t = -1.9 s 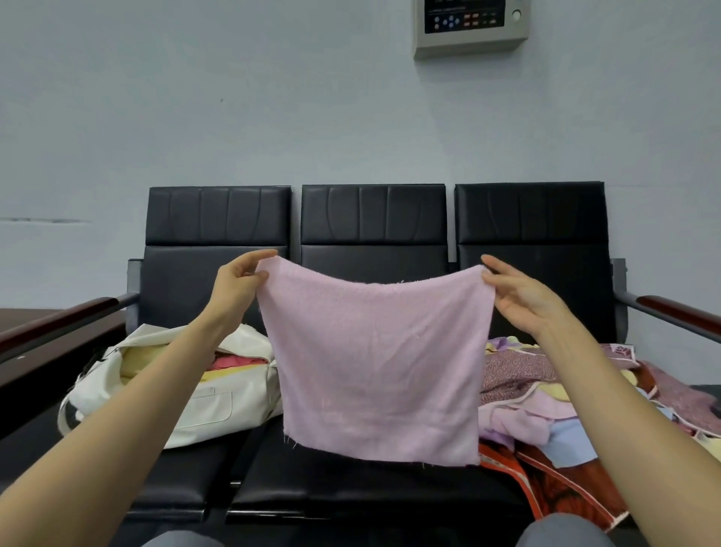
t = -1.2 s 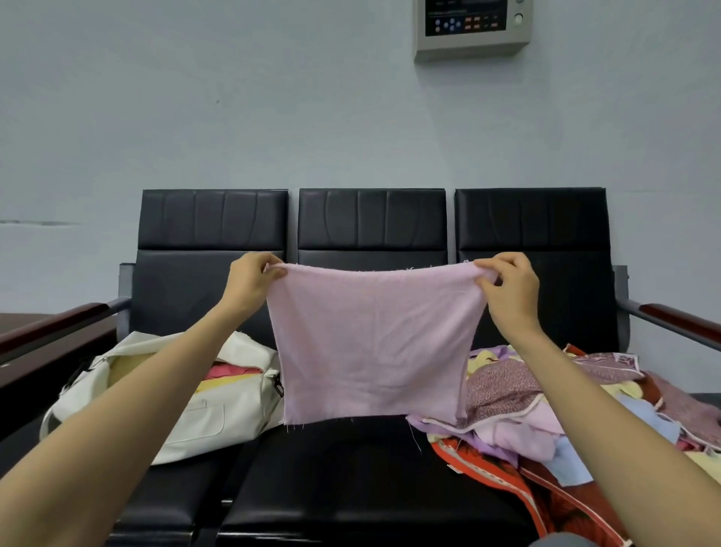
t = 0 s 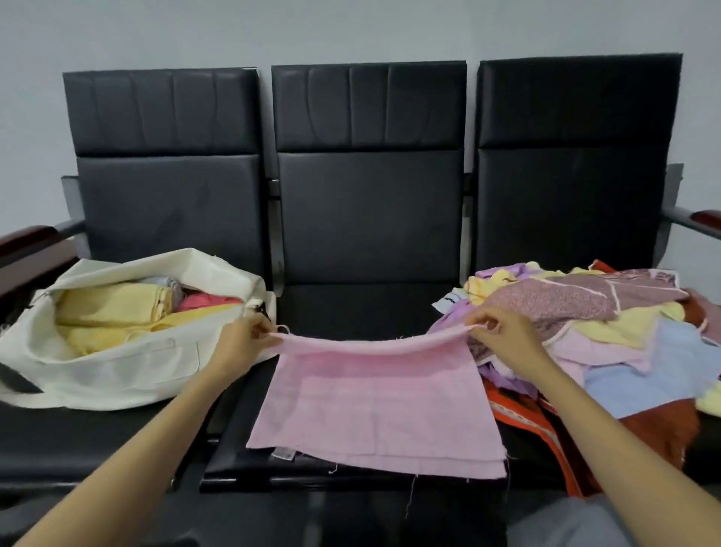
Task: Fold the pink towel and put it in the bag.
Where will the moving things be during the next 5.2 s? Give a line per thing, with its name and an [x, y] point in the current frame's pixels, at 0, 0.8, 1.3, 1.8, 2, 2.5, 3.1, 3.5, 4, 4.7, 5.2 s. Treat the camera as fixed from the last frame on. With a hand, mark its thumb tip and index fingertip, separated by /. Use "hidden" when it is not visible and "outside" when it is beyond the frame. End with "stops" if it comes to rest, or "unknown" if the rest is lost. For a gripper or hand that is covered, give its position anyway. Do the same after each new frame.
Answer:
light pink towel: [377, 397] [378, 411] [368, 410] [333, 392] [366, 396] [385, 400] [380, 394] [373, 377] [370, 355] [368, 337] [360, 334]
left hand: [278, 344]/[274, 342] [273, 390]/[263, 405] [284, 381]/[282, 380] [299, 326]/[305, 320] [345, 337]/[352, 336] [379, 354]/[383, 367] [343, 391]/[321, 394] [335, 367]/[329, 365] [337, 367]/[331, 315] [325, 351]/[318, 334] [318, 327]/[312, 333]
right hand: [475, 328]/[466, 327] [489, 464]/[484, 457] [380, 416]/[373, 378] [331, 403]/[326, 374] [387, 351]/[377, 353] [399, 364]/[401, 362] [397, 385]/[415, 373] [397, 363]/[399, 355] [395, 362]/[384, 325] [403, 343]/[400, 324] [389, 332]/[390, 321]

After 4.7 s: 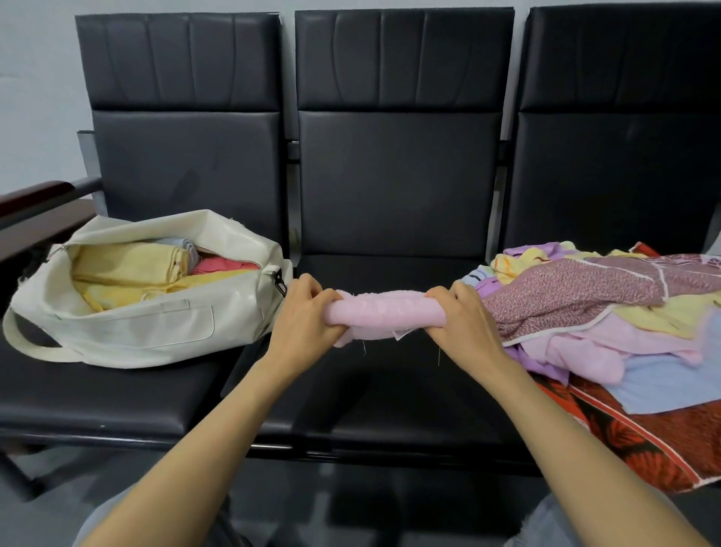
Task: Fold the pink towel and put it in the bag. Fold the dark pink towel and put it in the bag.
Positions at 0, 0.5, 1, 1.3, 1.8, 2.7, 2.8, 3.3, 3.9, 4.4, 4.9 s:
light pink towel: [385, 312] [373, 309] [305, 269] [181, 236] [111, 267] [105, 278] [105, 279] [106, 285] [121, 276] stops
left hand: [345, 322]/[338, 304] [338, 296]/[331, 303] [273, 274]/[278, 267] [150, 245]/[144, 239] [60, 262]/[62, 261] [90, 280]/[103, 267] [84, 281]/[91, 280] [113, 294]/[80, 268] [258, 259]/[248, 264] [496, 291]/[491, 285] [519, 297]/[506, 303]
right hand: [428, 319]/[425, 299] [414, 306]/[414, 295] [346, 273]/[345, 267] [219, 238]/[228, 239] [142, 275]/[182, 247] [132, 287]/[154, 263] [132, 284]/[152, 261] [142, 299]/[127, 300] [332, 259]/[328, 251] [566, 305]/[566, 288] [568, 306]/[569, 281]

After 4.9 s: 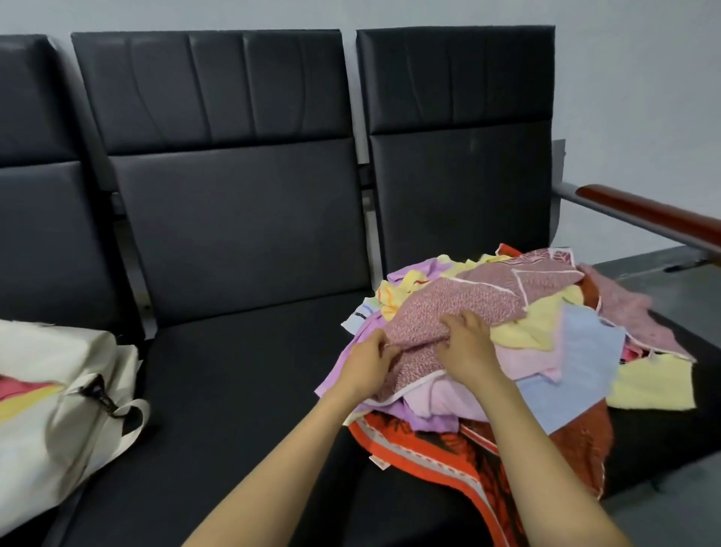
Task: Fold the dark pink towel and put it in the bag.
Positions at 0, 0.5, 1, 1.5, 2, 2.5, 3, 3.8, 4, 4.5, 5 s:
dark pink speckled towel with leaf border: [456, 314] [384, 349] [302, 386] [229, 441] [242, 342] [249, 359] [237, 421] [234, 466] [231, 445] [213, 440] [205, 442]
left hand: [397, 343]/[385, 353] [229, 364]/[229, 379] [183, 451]/[156, 455] [161, 414]/[163, 411] [221, 361]/[196, 326] [263, 428]/[267, 424] [212, 391]/[205, 393] outside/[193, 490] [158, 498]/[125, 453] outside/[158, 507] [105, 510]/[111, 500]
right hand: [445, 340]/[442, 311] [322, 366]/[308, 352] [319, 394]/[320, 367] [258, 388]/[262, 396] [298, 342]/[305, 322] [328, 370]/[327, 360] [304, 341]/[308, 343] [325, 508]/[310, 467] [297, 522]/[280, 470] [323, 483]/[310, 459] [354, 427]/[329, 412]

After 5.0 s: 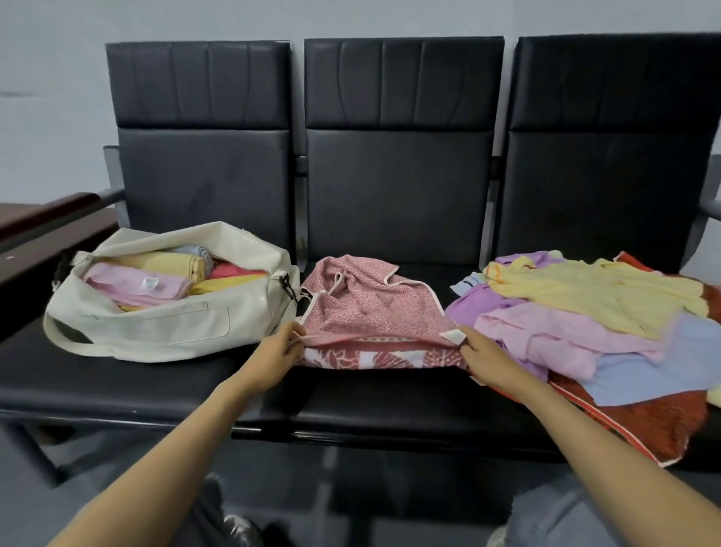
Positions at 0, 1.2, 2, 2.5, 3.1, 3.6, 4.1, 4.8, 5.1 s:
dark pink speckled towel with leaf border: [374, 314] [387, 314] [381, 334] [380, 357] [378, 352] [385, 362] [398, 239] [405, 210] [399, 237]
left hand: [300, 344]/[304, 340] [300, 240]/[301, 251] [267, 302]/[267, 316] [295, 345]/[287, 354] [311, 345]/[299, 335] [308, 347]/[316, 332] [289, 166]/[285, 135] [268, 86]/[264, 60] [271, 121]/[267, 98]
right hand: [463, 346]/[443, 334] [471, 256]/[465, 264] [510, 279]/[497, 280] [460, 343]/[466, 351] [446, 339]/[447, 335] [465, 346]/[443, 322] [523, 167]/[516, 133] [552, 117]/[551, 76] [554, 121]/[542, 110]

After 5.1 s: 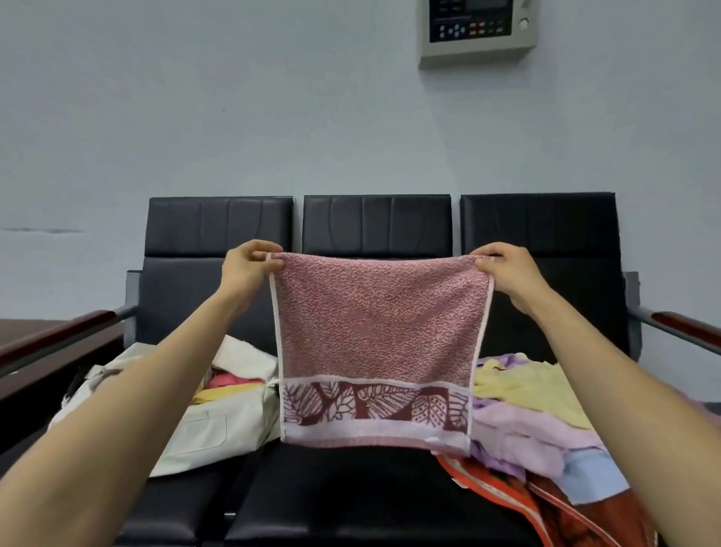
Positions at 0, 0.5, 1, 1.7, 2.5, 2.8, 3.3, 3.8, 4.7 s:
dark pink speckled towel with leaf border: [377, 347] [378, 369] [385, 363] [379, 434] [379, 466] [378, 470] [372, 471] [355, 463] [387, 472]
left hand: [283, 266]/[282, 252] [283, 284]/[285, 267] [278, 286]/[275, 292] [299, 356]/[295, 357] [287, 483]/[283, 479] [298, 477]/[289, 487] [310, 455]/[306, 448] [318, 410]/[327, 385] [388, 440]/[391, 436]
right hand: [477, 265]/[468, 258] [462, 293]/[457, 285] [489, 283]/[481, 285] [450, 347]/[449, 357] [483, 491]/[474, 488] [464, 489]/[468, 494] [380, 490]/[372, 447] [326, 492]/[330, 452] [404, 444]/[407, 443]

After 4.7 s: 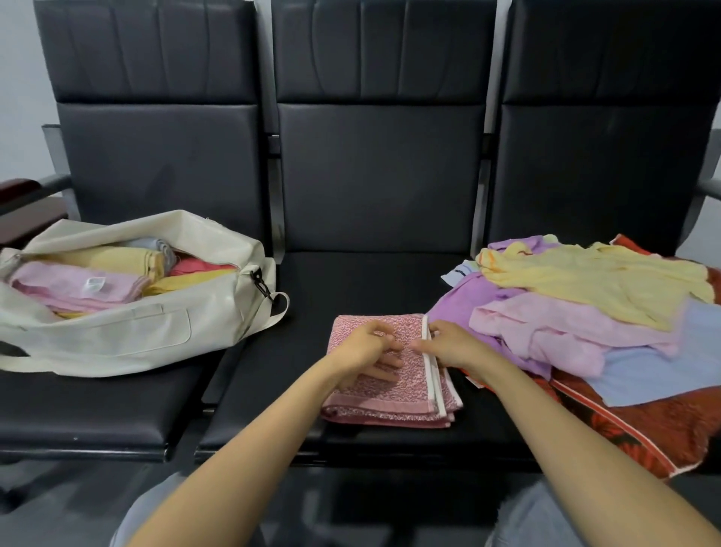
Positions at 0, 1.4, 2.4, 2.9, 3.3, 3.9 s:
dark pink speckled towel with leaf border: [390, 372] [390, 372] [369, 321] [370, 308] [361, 321] [335, 300]
left hand: [393, 340]/[395, 334] [382, 375]/[363, 364] [341, 351]/[335, 277] [329, 336]/[321, 296] [325, 331]/[322, 305] [303, 304]/[294, 294]
right hand: [410, 341]/[414, 340] [401, 366]/[438, 351] [394, 356]/[389, 289] [402, 322]/[407, 281] [400, 328]/[403, 298] [367, 304]/[368, 287]

